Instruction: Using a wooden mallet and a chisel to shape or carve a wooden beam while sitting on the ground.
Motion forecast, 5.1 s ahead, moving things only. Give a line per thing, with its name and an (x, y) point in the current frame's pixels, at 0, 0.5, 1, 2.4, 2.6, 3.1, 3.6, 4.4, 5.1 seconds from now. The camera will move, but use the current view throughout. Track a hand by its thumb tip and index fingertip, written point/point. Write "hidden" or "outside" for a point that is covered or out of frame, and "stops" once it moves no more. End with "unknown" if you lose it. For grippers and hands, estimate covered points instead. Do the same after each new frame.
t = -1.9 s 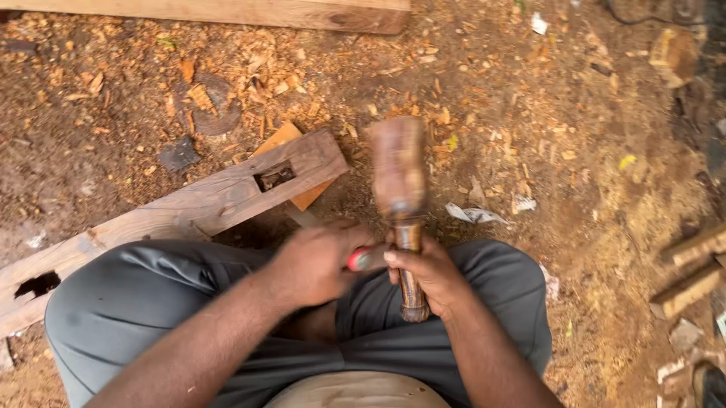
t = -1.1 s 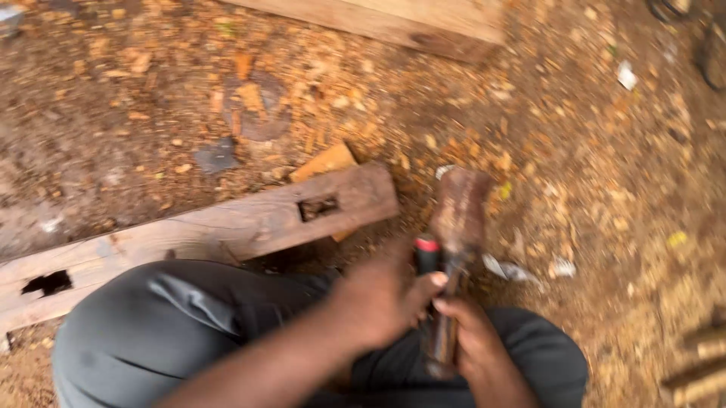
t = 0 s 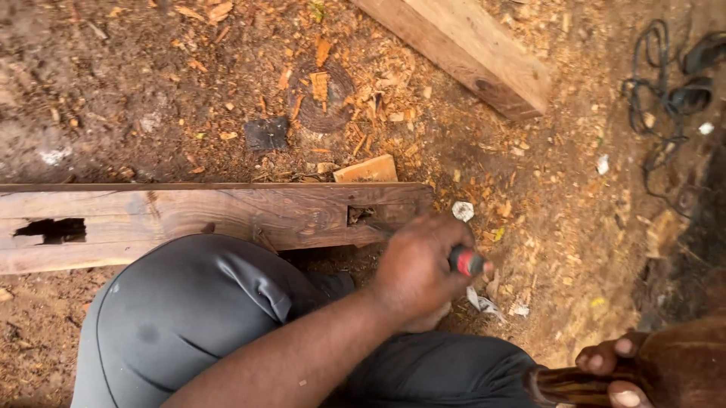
wooden mallet: (664, 372) (671, 309) (681, 319) (497, 363) (499, 352) (506, 345) (460, 231) (444, 243) (508, 328)
chisel with red and black handle: (451, 256) (437, 243) (432, 235) (373, 161) (376, 199) (372, 196) (370, 206) (363, 218) (364, 153)
left hand: (488, 269)/(467, 257) (455, 243)/(442, 241) (456, 239)/(440, 235) (411, 179)/(406, 165) (421, 225)/(402, 212) (410, 217)/(385, 216) (407, 222)/(401, 213) (396, 223)/(403, 213) (406, 172)/(384, 167)
right hand: (623, 372)/(627, 349) (568, 329)/(612, 297) (542, 312)/(558, 312) (476, 403)/(505, 359) (479, 393)/(509, 362) (482, 383)/(507, 357) (471, 311)/(504, 235) (457, 287)/(499, 225) (487, 388)/(522, 323)

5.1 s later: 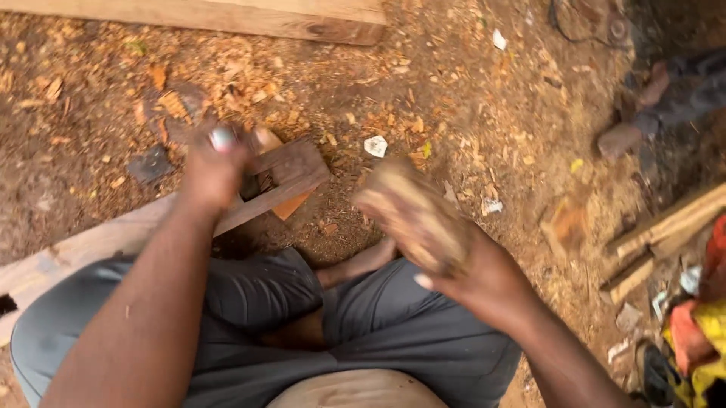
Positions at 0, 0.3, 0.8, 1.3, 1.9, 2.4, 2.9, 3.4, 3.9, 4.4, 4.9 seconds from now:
wooden mallet: (417, 222) (475, 261) (466, 254) (315, 160) (320, 128) (341, 197) (368, 163) (305, 151) (431, 192) (478, 259) (469, 234)
chisel with red and black handle: (225, 145) (229, 136) (261, 163) (269, 169) (279, 176) (257, 143) (271, 166) (310, 191) (354, 220) (455, 290) (450, 264)
wooden beam with mortise holes: (142, 232) (142, 232) (142, 232) (142, 232) (142, 232) (142, 232) (142, 232) (142, 232) (142, 232) (176, 221) (119, 212)
left hand: (271, 141)/(256, 147) (268, 128)/(252, 139) (304, 162)/(279, 170) (306, 169)/(288, 157) (312, 176)/(302, 151) (283, 139)/(278, 131) (309, 172)/(288, 169) (314, 175)/(311, 157) (388, 232)/(374, 230) (227, 191)/(186, 193) (229, 175)/(168, 131)
right hand: (418, 283)/(434, 212) (461, 307)/(480, 271) (451, 298)/(474, 270) (361, 198)/(377, 130) (350, 200)/(367, 122) (351, 260)/(377, 198) (351, 251)/(371, 196) (332, 218)/(359, 153) (402, 244)/(392, 219) (475, 304)/(471, 298) (467, 268)/(450, 263)

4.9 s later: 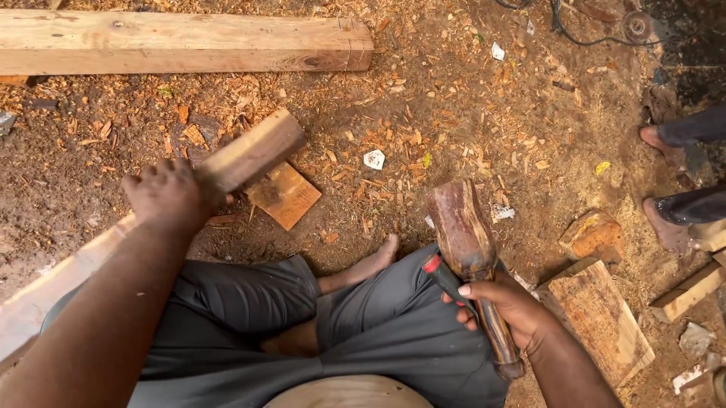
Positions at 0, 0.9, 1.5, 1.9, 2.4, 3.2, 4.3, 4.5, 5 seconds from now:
wooden mallet: (470, 252) (468, 247) (480, 250) (426, 213) (356, 214) (345, 220) (346, 222) (351, 206) (283, 156)
chisel with red and black handle: (449, 283) (450, 281) (461, 282) (404, 247) (314, 222) (252, 162) (246, 164) (258, 176) (250, 174)
wooden beam with mortise holes: (125, 232) (179, 241) (159, 233) (166, 232) (150, 223) stops
left hand: (231, 196)/(179, 159) (283, 223)/(248, 192) (263, 237)/(238, 189) (262, 190)/(236, 194) (332, 199)/(328, 201) (288, 170)/(270, 170) (285, 166)/(268, 176) (293, 180)/(272, 186) (284, 174)/(277, 165)
right hand: (464, 288)/(451, 283) (461, 283)/(454, 277) (476, 280)/(465, 284) (415, 256)/(402, 241) (346, 252)/(337, 240) (334, 253)/(334, 249) (336, 253)/(336, 248) (339, 246)/(341, 234) (321, 206)/(324, 151)

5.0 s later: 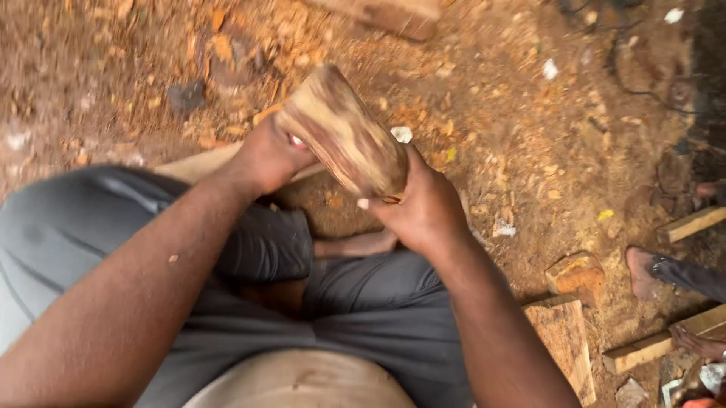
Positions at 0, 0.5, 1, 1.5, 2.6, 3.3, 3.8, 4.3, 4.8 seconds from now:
wooden mallet: (346, 138) (390, 110) (397, 105) (362, 141) outside outside (477, 118) (336, 153) outside
chisel with red and black handle: (296, 141) (307, 139) (315, 139) hidden (305, 140) (308, 149) (305, 143) (306, 146) (306, 149)
left hand: (332, 154)/(327, 141) (341, 159)/(323, 152) (339, 156)/(326, 147) (345, 161)/(338, 150) (337, 157)/(322, 156) (337, 166)/(318, 167) (331, 167)/(314, 164) (330, 163)/(324, 156) (331, 167)/(323, 161)
right hand: (369, 203)/(391, 148) (386, 190)/(410, 149) (396, 181)/(424, 137) (393, 188)/(411, 152) (511, 146)/(555, 92) outside (443, 194)/(470, 157) (365, 204)/(381, 156) (538, 139)/(553, 106)

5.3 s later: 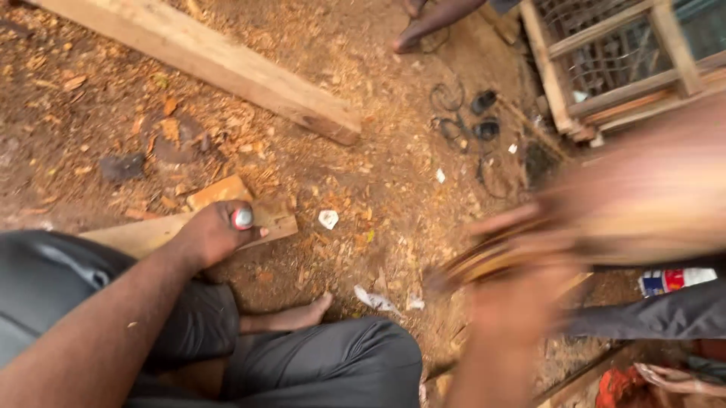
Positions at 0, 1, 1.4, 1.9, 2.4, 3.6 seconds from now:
wooden mallet: (624, 210) (398, 312) (397, 316) (397, 306) stops
chisel with red and black handle: (242, 219) (189, 235) (162, 244) (227, 201) (231, 229) (229, 228)
left hand: (263, 236)/(255, 227) (299, 218)/(292, 212) (195, 268)/(202, 244) (254, 215)/(241, 193) (252, 251)/(258, 233) (244, 252)/(256, 235)
right hand: (508, 229)/(514, 218) (394, 354)/(403, 344) (393, 357)/(401, 347) (393, 349)/(402, 348) (392, 347)/(401, 348) (391, 347)/(400, 341)

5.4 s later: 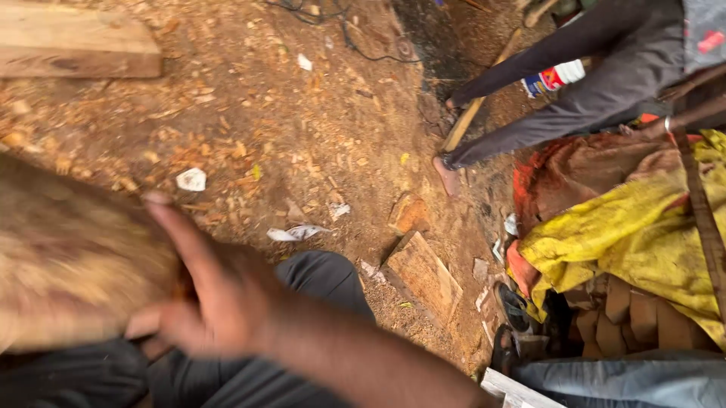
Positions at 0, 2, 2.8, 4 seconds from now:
wooden mallet: (79, 261) (215, 250) (138, 254) (234, 256)
right hand: (140, 325)/(168, 216) (225, 250)/(217, 262) (198, 290)/(189, 224) (228, 274)/(229, 283)

